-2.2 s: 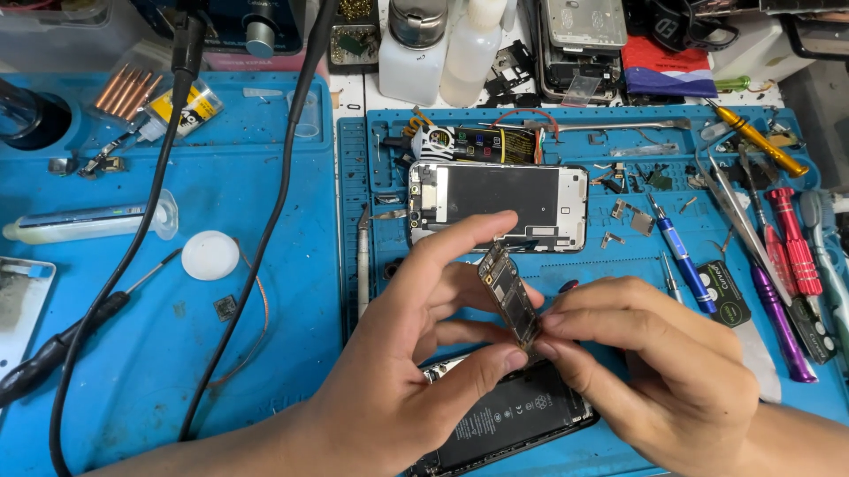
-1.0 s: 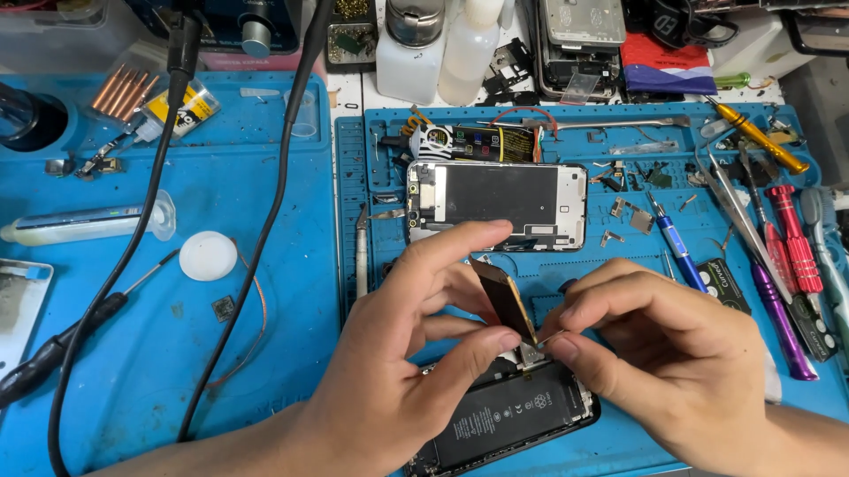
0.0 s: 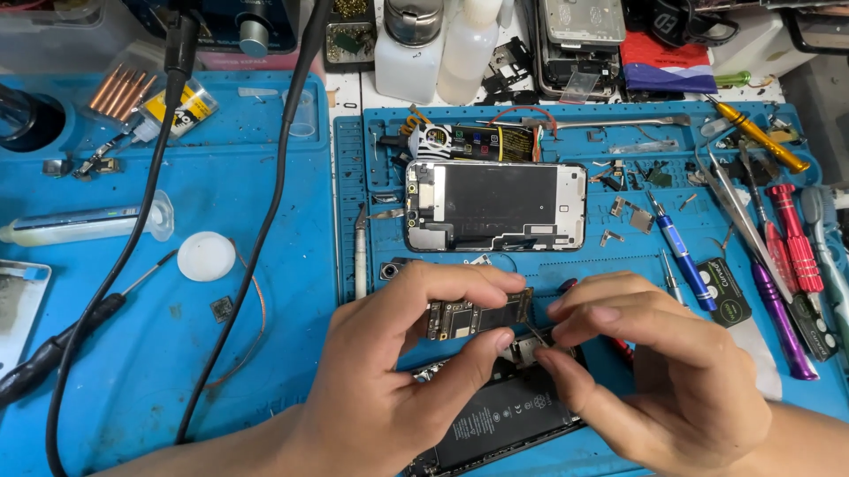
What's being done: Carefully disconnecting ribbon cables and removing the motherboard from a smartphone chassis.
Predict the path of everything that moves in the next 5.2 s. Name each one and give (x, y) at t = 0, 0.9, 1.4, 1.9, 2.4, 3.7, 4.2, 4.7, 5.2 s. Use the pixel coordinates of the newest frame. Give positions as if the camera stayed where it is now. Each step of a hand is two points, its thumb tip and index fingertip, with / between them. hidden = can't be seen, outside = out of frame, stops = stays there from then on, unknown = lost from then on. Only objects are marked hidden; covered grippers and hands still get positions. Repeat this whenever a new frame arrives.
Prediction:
smartphone motherboard: (479, 315) (478, 318) (481, 322) (485, 321) (498, 334) (537, 280) stops
left hand: (502, 336)/(498, 300) (503, 332)/(499, 306) (499, 335)/(502, 312) (500, 339)/(509, 315) (515, 355)/(526, 289) (502, 358)/(528, 324) (509, 340)/(534, 340) (508, 337)/(529, 336) (512, 348)/(524, 329)
right hand: (552, 363)/(605, 313) (529, 364)/(555, 346) (542, 383)/(530, 361) (533, 381)/(528, 357) (576, 335)/(564, 306) (566, 320)/(546, 287) (565, 320)/(554, 296) stops

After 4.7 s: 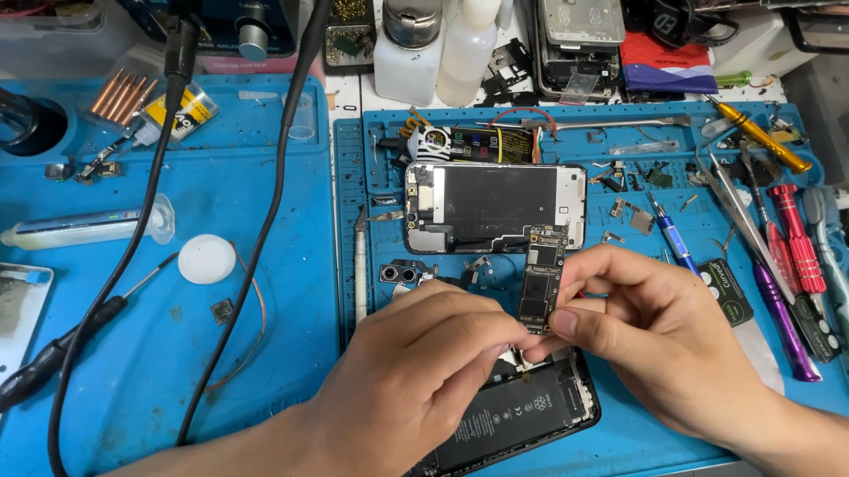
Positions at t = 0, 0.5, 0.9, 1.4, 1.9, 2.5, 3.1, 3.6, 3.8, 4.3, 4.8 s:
smartphone motherboard: (541, 280) (540, 278) (551, 282) (557, 289) (557, 293) (564, 298) (564, 300) (563, 299) (563, 298) (560, 298) (554, 293)
left hand: (505, 337)/(526, 336) (509, 347)/(521, 329) (504, 343)/(518, 328) (513, 353)/(521, 327) (518, 347)/(521, 331) (516, 338)/(528, 330) (504, 328)/(527, 328) (508, 330)/(531, 327) (511, 335)/(535, 324) (520, 342)/(538, 331) (520, 344)/(538, 331)
right hand: (562, 321)/(555, 300) (560, 319)/(554, 297) (561, 321)/(553, 305) (568, 330)/(566, 298) (569, 335)/(531, 253) (572, 342)/(540, 259) (570, 340)/(538, 261) (569, 341)/(539, 259) (567, 341)/(544, 261) (557, 345)/(545, 262) (551, 343)/(545, 265)

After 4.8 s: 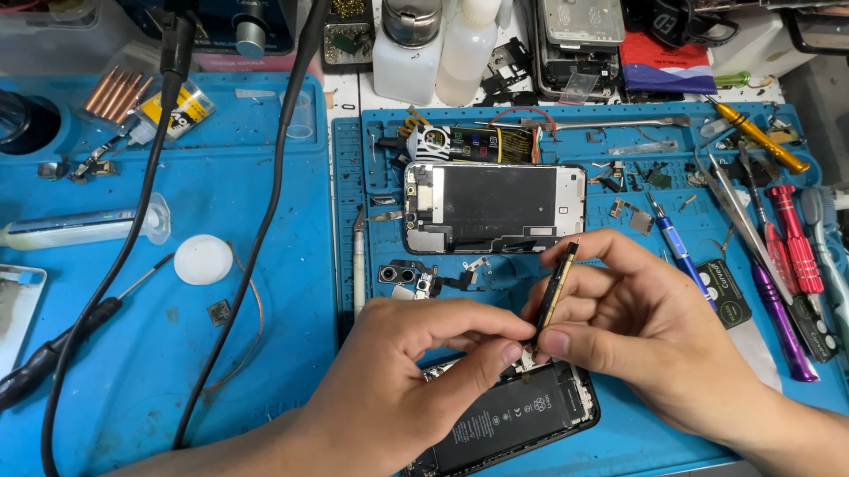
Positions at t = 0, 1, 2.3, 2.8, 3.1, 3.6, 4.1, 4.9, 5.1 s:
smartphone motherboard: (554, 294) (567, 303) (575, 322) (572, 323) (573, 324) (574, 322) (574, 320) (570, 327) (569, 326)
left hand: (521, 346)/(539, 333) (520, 369)/(529, 353) (528, 359)/(511, 328) (522, 355)/(502, 327) (520, 357)/(504, 331) (514, 361)/(512, 328) (499, 361)/(513, 327) (522, 358)/(505, 337) (525, 364)/(510, 333)
right hand: (551, 345)/(545, 267) (556, 349)/(564, 284) (554, 361)/(587, 310) (552, 365)/(588, 310) (551, 364)/(589, 313) (552, 363)/(586, 309) (553, 363)/(585, 306) (551, 367)/(589, 315) (550, 364)/(590, 313)

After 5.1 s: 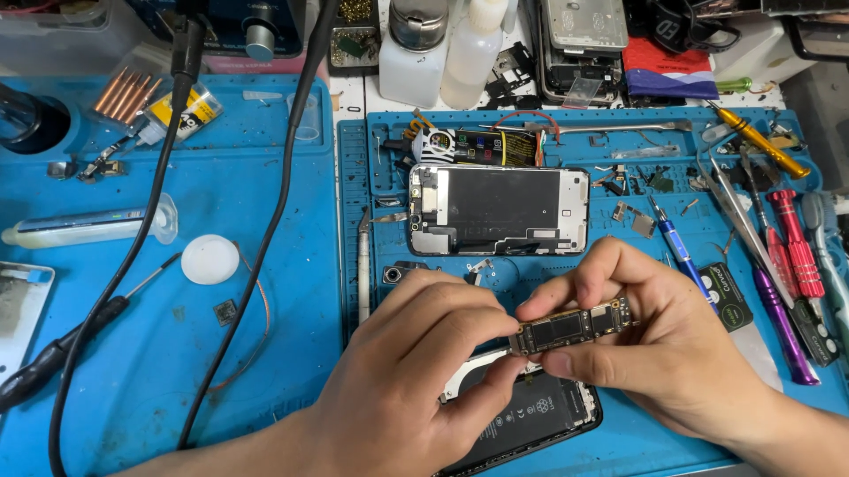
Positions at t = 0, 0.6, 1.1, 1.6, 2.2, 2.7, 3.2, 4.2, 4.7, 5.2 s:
small silver flex ribbon cable: (513, 344) (508, 344) (516, 352) (524, 361) (524, 355) (524, 349) (517, 341) hidden hidden hidden
left hand: (529, 363)/(515, 332) (512, 357)/(510, 328) (515, 359)/(515, 346) (514, 361)/(518, 344) (543, 399)/(535, 344) (526, 368)/(517, 332) (513, 359)/(508, 327) (514, 345)/(517, 342) (508, 342)/(492, 358) (508, 344)/(500, 365)
right hand: (553, 364)/(593, 313) (544, 365)/(583, 319) (527, 369)/(541, 333) (539, 372)/(552, 336) (556, 369)/(556, 331) (555, 342)/(545, 320) (554, 341)/(539, 313) (548, 346)/(535, 315) (542, 354)/(528, 317) (542, 359)/(533, 321)

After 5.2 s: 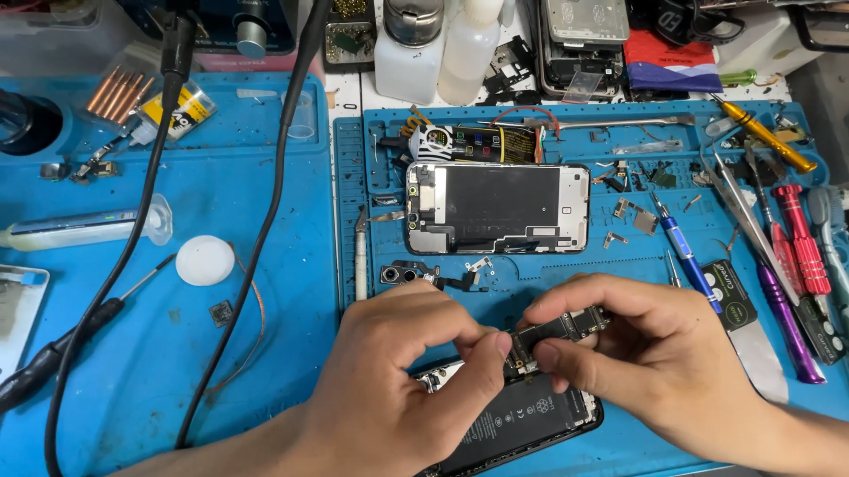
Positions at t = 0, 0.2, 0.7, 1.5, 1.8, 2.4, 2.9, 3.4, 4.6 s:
smartphone motherboard: (558, 334) (561, 332) (562, 334) (556, 323) (555, 321) (549, 322) (543, 320) (544, 316) (540, 298)
left hand: (505, 345)/(498, 366) (508, 345)/(497, 361) (531, 392)/(483, 377) (507, 331)/(487, 383) (500, 341)/(490, 373) (500, 330)/(484, 376) (502, 324)/(492, 377) (505, 318)/(490, 376) (481, 306)/(493, 270)
right hand: (541, 359)/(532, 320) (545, 356)/(534, 320) (545, 357)/(529, 318) (545, 346)/(542, 281) (543, 349)/(539, 292) (543, 347)/(535, 297) (549, 334)/(530, 283) (549, 331)/(529, 277) (551, 333)/(548, 286)

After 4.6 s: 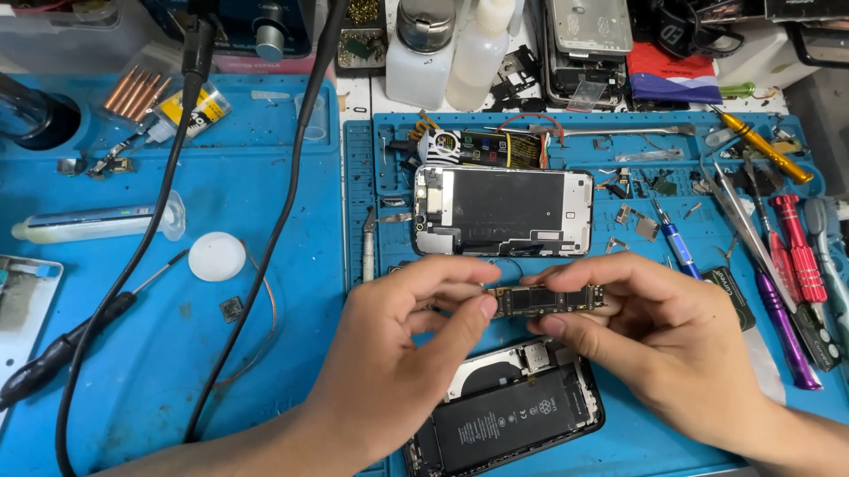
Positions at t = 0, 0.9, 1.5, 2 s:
smartphone motherboard: (547, 299) (551, 296) (568, 274) (572, 269)
left hand: (490, 306)/(501, 271) (496, 321)/(503, 285) (451, 299)/(475, 263) (441, 331)/(482, 292)
right hand: (556, 335)/(555, 289) (559, 327)/(557, 284) (577, 304)/(571, 256) (577, 296)/(576, 249)

